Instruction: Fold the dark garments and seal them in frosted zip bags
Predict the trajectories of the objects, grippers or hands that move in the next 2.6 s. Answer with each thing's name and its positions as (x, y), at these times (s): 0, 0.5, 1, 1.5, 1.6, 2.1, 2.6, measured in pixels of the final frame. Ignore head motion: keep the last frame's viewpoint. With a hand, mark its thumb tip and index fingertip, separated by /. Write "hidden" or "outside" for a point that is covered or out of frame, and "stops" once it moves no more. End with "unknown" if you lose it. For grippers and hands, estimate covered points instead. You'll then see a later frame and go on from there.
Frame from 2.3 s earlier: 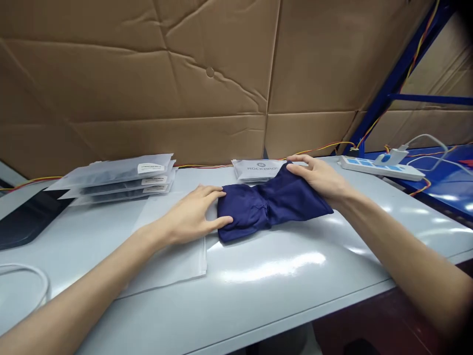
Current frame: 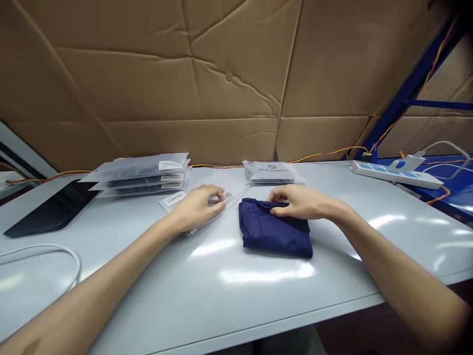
navy blue garment: (275, 229) (258, 221) (247, 224) (245, 226) (243, 221) (241, 214) (235, 200)
frosted zip bag with white label: (208, 198) (209, 199) (205, 195) (212, 193) (217, 184) (220, 182) (215, 181)
left hand: (225, 203)/(223, 206) (237, 209)/(232, 215) (230, 189)/(227, 197) (238, 194)/(236, 199) (233, 198)/(231, 201) (207, 207)/(207, 211) (204, 205)/(208, 207)
right hand: (273, 211)/(269, 209) (259, 202)/(246, 202) (243, 219)/(242, 228) (239, 226)/(235, 224) (239, 225)/(232, 216) (234, 227)/(220, 209) (216, 210)/(215, 201)

